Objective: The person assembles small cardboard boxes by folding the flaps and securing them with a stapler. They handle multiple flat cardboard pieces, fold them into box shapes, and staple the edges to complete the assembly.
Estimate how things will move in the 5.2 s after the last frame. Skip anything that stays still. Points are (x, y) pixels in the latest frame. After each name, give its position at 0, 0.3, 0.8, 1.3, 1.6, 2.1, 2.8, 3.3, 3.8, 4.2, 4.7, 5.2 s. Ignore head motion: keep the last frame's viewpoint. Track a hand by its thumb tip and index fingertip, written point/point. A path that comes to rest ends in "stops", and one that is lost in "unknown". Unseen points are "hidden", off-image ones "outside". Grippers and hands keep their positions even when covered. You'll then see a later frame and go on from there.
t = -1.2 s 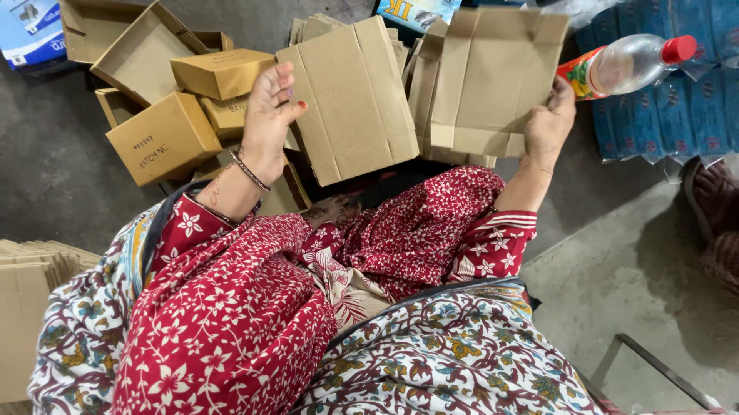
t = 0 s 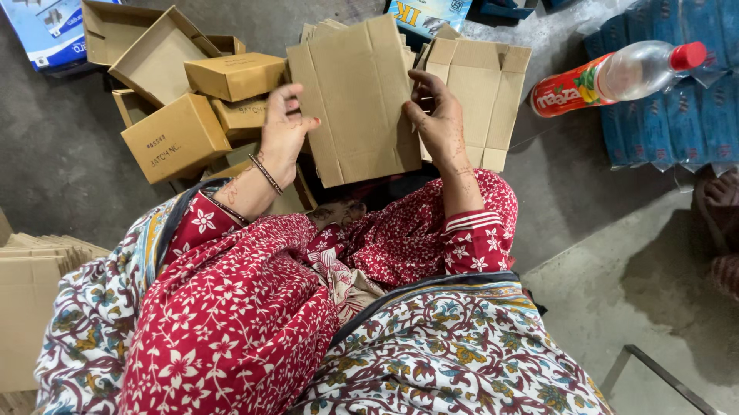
flat creased cardboard box blank: (354, 101) (357, 96) (375, 74) (371, 138) (365, 147) (367, 158) (358, 50) (363, 116) (363, 141) (368, 146) (353, 126) (508, 84)
left hand: (315, 124)/(297, 86) (323, 106)/(308, 57) (329, 101)/(300, 45) (334, 94)/(334, 100) (329, 97)/(325, 72) (328, 105)/(329, 88) (349, 154)/(349, 115) (302, 90)/(300, 78) (329, 97)/(319, 68) (333, 111)/(323, 101) (312, 92)/(282, 35) (316, 116)/(309, 69)
right hand: (405, 104)/(409, 73) (406, 101)/(413, 69) (406, 111)/(436, 78) (434, 124)/(438, 73) (430, 119)/(426, 109) (420, 107)/(415, 87) (400, 109)/(387, 101) (446, 97)/(436, 78) (413, 123)/(416, 101) (413, 112)/(425, 99) (408, 114)/(410, 77) (545, 97)/(573, 50)

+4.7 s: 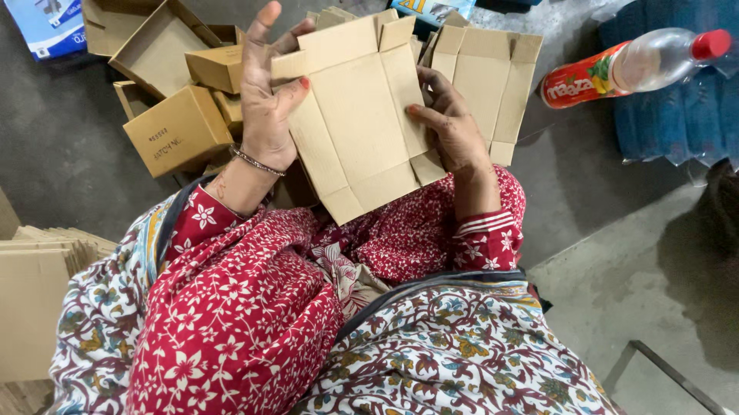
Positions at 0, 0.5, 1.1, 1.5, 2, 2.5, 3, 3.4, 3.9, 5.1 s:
flat creased cardboard box blank: (359, 119) (518, 75) (483, 94) stops
flat creased cardboard box blank: (360, 38) (360, 38) (360, 38) (362, 100) (365, 97) (364, 103) (372, 97) (361, 93) (379, 65) (380, 147)
left hand: (317, 84)/(287, 25) (320, 108)/(313, 59) (330, 121)/(318, 80) (330, 122)/(315, 83) (324, 117)/(302, 79) (322, 116)/(302, 81) (317, 90)/(319, 75) (319, 91)/(305, 52) (341, 114)/(319, 52) (324, 129)/(330, 92)
right hand: (415, 106)/(417, 68) (556, 88)/(586, 39) (464, 86)/(490, 42) (409, 100)/(418, 64) (410, 99)/(417, 65) (400, 105)/(418, 60) (419, 85)/(439, 44) (404, 103)/(413, 59) (408, 88)/(430, 54) (431, 122)/(438, 55)

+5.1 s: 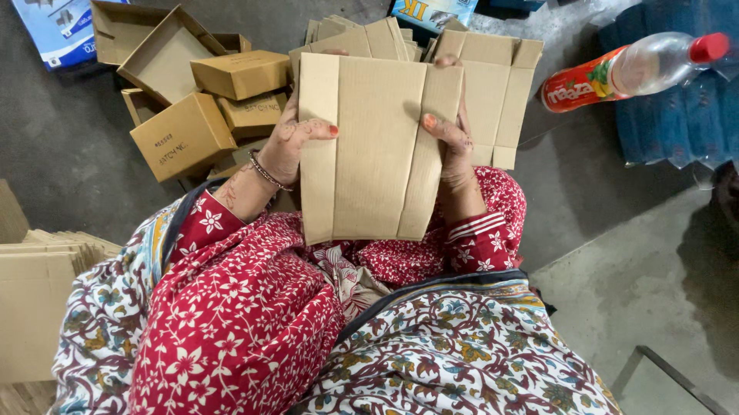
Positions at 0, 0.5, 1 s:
flat creased cardboard box blank: (375, 148) (372, 149) (362, 139)
left hand: (326, 134)/(332, 97) (329, 110)/(328, 72) (328, 90)/(322, 58)
right hand: (431, 126)/(437, 60) (427, 111)/(431, 64) (414, 117)/(428, 74)

